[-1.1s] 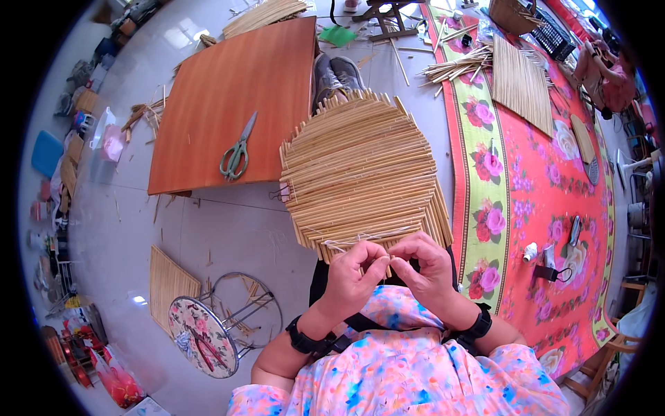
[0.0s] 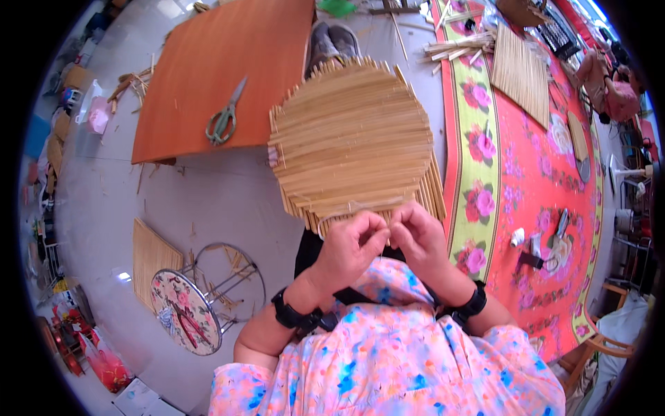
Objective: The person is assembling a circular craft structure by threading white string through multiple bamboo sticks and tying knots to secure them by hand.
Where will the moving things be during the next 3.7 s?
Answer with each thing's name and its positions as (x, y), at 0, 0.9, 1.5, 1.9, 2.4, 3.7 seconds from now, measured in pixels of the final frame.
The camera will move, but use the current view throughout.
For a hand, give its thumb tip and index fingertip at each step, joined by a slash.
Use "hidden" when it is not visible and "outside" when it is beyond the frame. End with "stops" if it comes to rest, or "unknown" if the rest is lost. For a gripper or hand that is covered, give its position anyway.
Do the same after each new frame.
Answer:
white string: (389, 227) (403, 250) (395, 242) (397, 242) (398, 242) (393, 245)
left hand: (387, 234)/(381, 233) (402, 255)/(401, 254) (398, 245)/(398, 247) (398, 247)/(395, 248) (400, 247)/(396, 247) (390, 243)/(385, 240)
right hand: (391, 226)/(393, 229) (406, 242)/(406, 249) (406, 238)/(399, 238) (402, 240)/(398, 237) (403, 241)/(401, 240) (401, 236)/(395, 243)

